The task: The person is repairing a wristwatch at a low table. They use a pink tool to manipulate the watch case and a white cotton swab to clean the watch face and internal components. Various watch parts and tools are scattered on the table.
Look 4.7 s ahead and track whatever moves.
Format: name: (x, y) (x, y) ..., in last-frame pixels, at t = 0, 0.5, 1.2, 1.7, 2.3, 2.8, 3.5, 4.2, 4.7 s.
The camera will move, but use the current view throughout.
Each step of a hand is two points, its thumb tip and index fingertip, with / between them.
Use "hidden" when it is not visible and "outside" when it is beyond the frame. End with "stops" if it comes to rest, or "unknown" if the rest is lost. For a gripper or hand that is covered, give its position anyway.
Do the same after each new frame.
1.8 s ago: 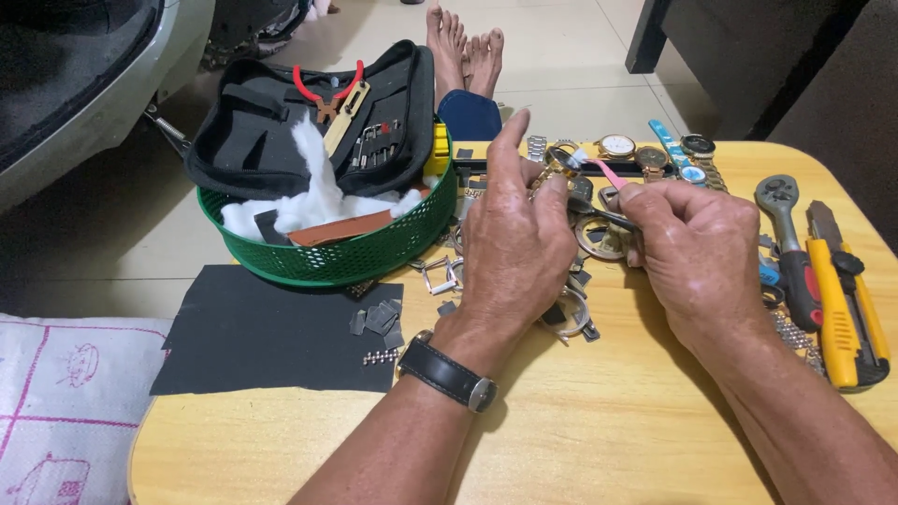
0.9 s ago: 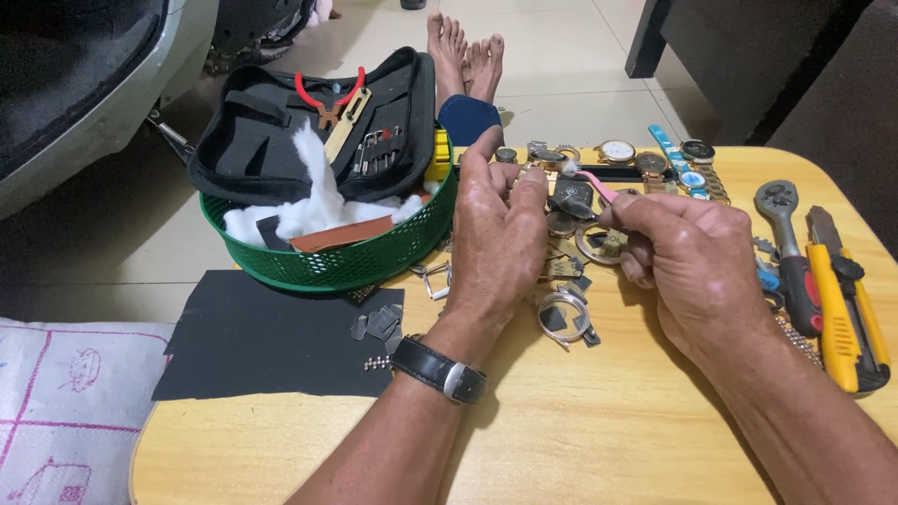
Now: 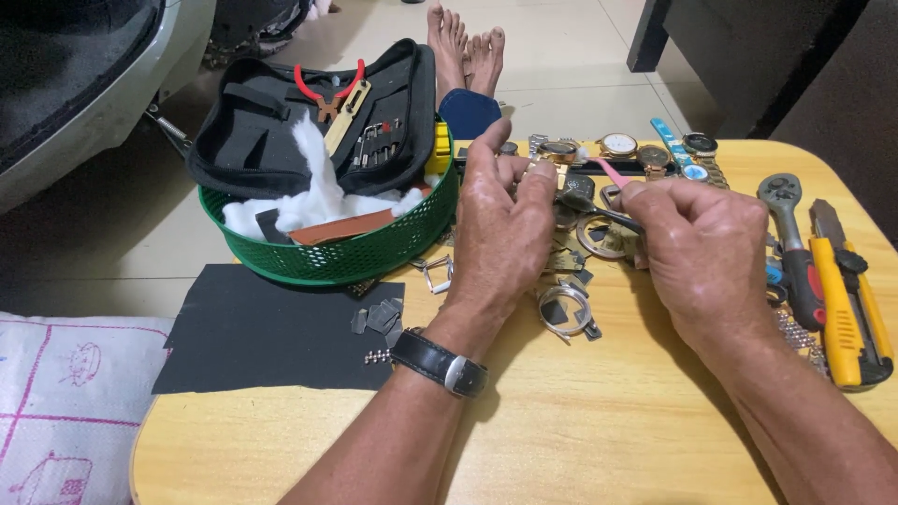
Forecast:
gold wristwatch with dark dial: (557, 154) (551, 157) (565, 171) (569, 168) (564, 166) (570, 171) (557, 172) (536, 164) (538, 170)
pink tweezers: (616, 177) (597, 184) (602, 176) (617, 174) (619, 175) (620, 178) (594, 186) stops
small white cotton wad: (582, 156) (562, 159) (575, 154) (583, 151) (584, 155) (582, 160) (556, 166) stops
left hand: (541, 167)/(498, 119) (546, 175)/(506, 112) (564, 193)/(535, 109) (563, 194)/(542, 111) (557, 192)/(534, 109) (564, 195)/(545, 115) (557, 192)/(530, 113) (535, 184)/(502, 111) (543, 188)/(507, 121)
right hand: (633, 197)/(622, 215) (613, 199)/(607, 223) (619, 193)/(609, 211) (640, 187)/(629, 206) (646, 184)/(639, 197) (644, 184)/(641, 188) (623, 198)/(615, 201) (623, 201)/(618, 209) (619, 201)/(611, 208)

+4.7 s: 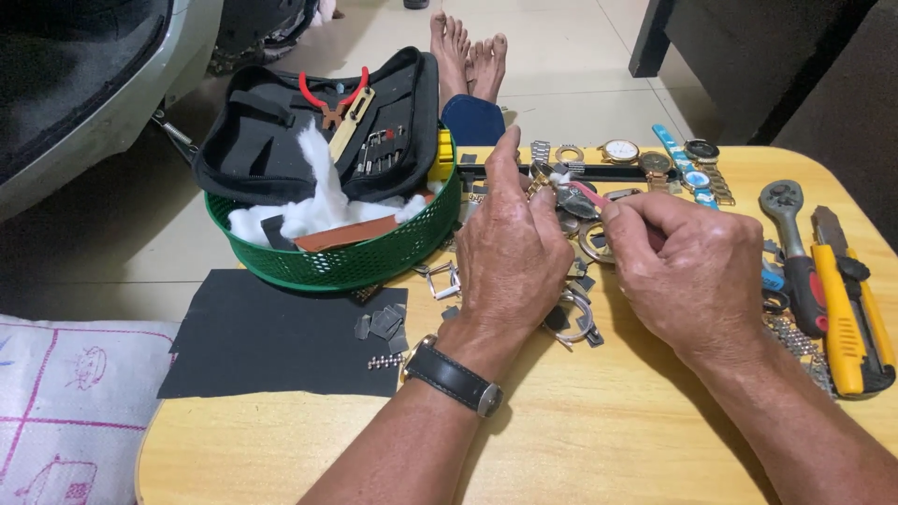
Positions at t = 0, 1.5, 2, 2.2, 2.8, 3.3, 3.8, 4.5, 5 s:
gold wristwatch with dark dial: (540, 175) (546, 167) (548, 169) (553, 169) (567, 178) (577, 182) (558, 169) hidden hidden
pink tweezers: (593, 198) (607, 186) (603, 193) (603, 193) (602, 192) (612, 191) (613, 189) (466, 151) (475, 173)
small white cotton wad: (558, 178) (574, 169) (569, 174) (567, 175) (572, 171) (580, 168) (583, 171) (434, 156) (437, 182)
left hand: (545, 194)/(509, 127) (545, 188)/(509, 119) (550, 189)/(515, 119) (551, 189)/(519, 118) (561, 199)/(533, 124) (569, 204)/(547, 127) (552, 192)/(520, 120) (566, 233)/(563, 238) (564, 234)/(559, 240)
right hand: (621, 206)/(613, 213) (639, 195)/(629, 202) (635, 198)/(627, 212) (622, 212)/(612, 232) (636, 194)/(618, 210) (642, 188)/(625, 205) (643, 192)/(629, 209) (476, 136)/(500, 155) (505, 161)/(524, 178)

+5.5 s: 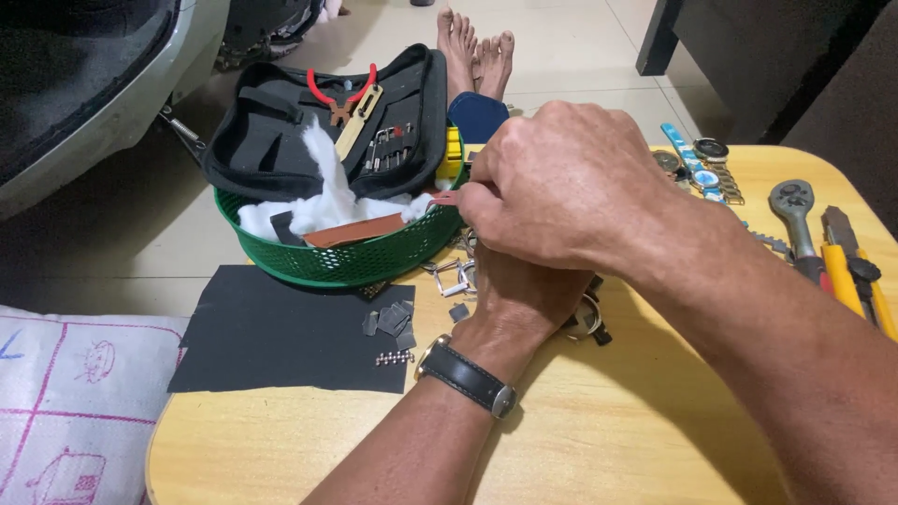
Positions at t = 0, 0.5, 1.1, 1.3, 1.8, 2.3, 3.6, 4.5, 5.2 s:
gold wristwatch with dark dial: hidden hidden hidden hidden (566, 168) (632, 171) (607, 154) (611, 163) (611, 163)
pink tweezers: (448, 198) (439, 215) (425, 180) (441, 139) (658, 145) (665, 146) (624, 121) (653, 158) (657, 203)
left hand: (500, 276)/(496, 280) (493, 295)/(488, 302) (575, 233)/(563, 246) (579, 232)/(567, 245) (554, 187)/(534, 130) (607, 212)/(590, 153) (560, 187)/(535, 143) (544, 181)/(536, 153) (545, 190)/(550, 189)
right hand: (482, 185)/(496, 206) (481, 207)/(486, 220) (452, 170)/(466, 174) (484, 138)/(481, 148) (674, 163)/(668, 184) (644, 162)/(648, 187) (609, 145)/(614, 164) (647, 165)/(680, 176) (610, 351)/(593, 338)

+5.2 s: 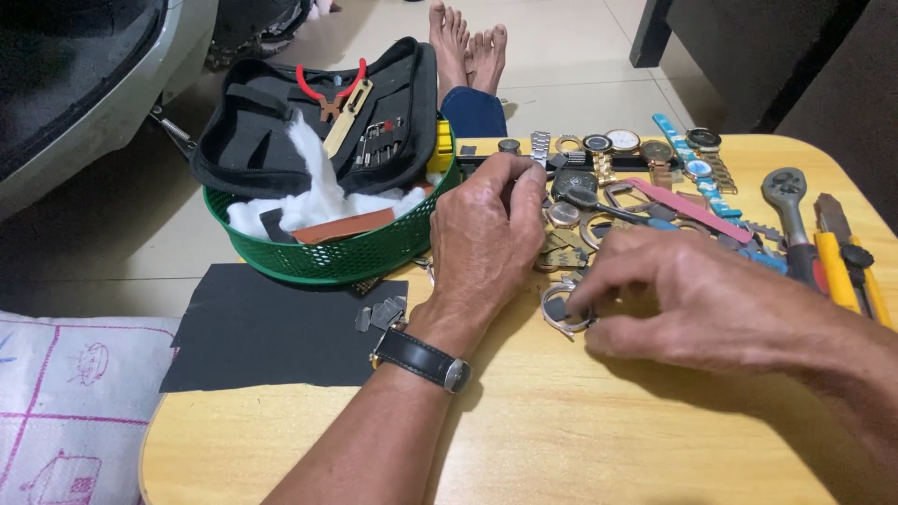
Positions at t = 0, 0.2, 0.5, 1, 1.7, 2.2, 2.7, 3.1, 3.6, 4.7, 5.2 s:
round silver watch case: (567, 306) (568, 291) (603, 207) (543, 180) (523, 173) (533, 193) (536, 216) (560, 219) (557, 217) (566, 227) (566, 229)
small dark sandpaper piece: hidden hidden hidden hidden (564, 250) (594, 204) (598, 213) stops
left hand: (534, 180)/(538, 179) (540, 177)/(548, 174) (580, 192)/(593, 185) (540, 165)/(541, 174) (529, 170)/(530, 176) (535, 181)/(534, 195) (577, 203)/(563, 187) (586, 207)/(578, 189) (583, 201)/(587, 203) (593, 208)/(603, 217) (586, 208)/(596, 233)
right hand: (601, 340)/(584, 327) (593, 310)/(593, 313) (637, 184)/(620, 188) (631, 206)/(630, 200) (588, 262)/(578, 255) (618, 231)/(617, 219) (624, 230)/(620, 210) (605, 239)/(591, 209) (618, 228)/(606, 234) (625, 217)/(614, 196) (621, 223)/(610, 208)

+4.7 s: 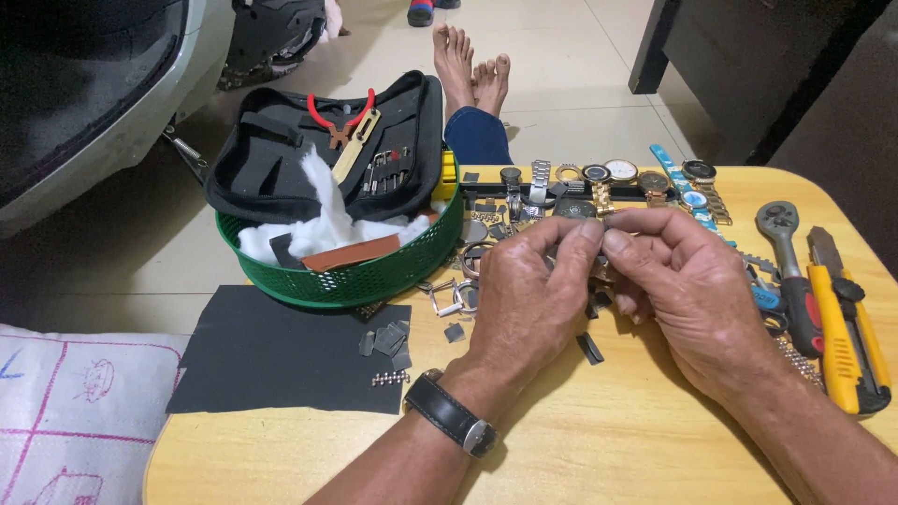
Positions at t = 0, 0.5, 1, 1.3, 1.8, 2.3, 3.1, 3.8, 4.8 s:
round silver watch case: (568, 257) (569, 256) (567, 259) (565, 259) (567, 259) (565, 258) (584, 250) (587, 252) (577, 249)
left hand: (593, 235)/(603, 242) (587, 234)/(596, 258) (592, 243)/(597, 248) (589, 245)/(595, 243) (591, 244)/(594, 241) (587, 246)/(591, 248) (592, 262)/(577, 211) (581, 247)/(575, 213) (562, 239)/(571, 217)
right hand: (624, 243)/(614, 221) (620, 248)/(610, 233) (621, 247)/(605, 234) (616, 251)/(611, 237) (621, 245)/(613, 241) (617, 249)/(608, 246) (623, 248)/(615, 224) (620, 246)/(613, 229) (612, 246)/(603, 235)

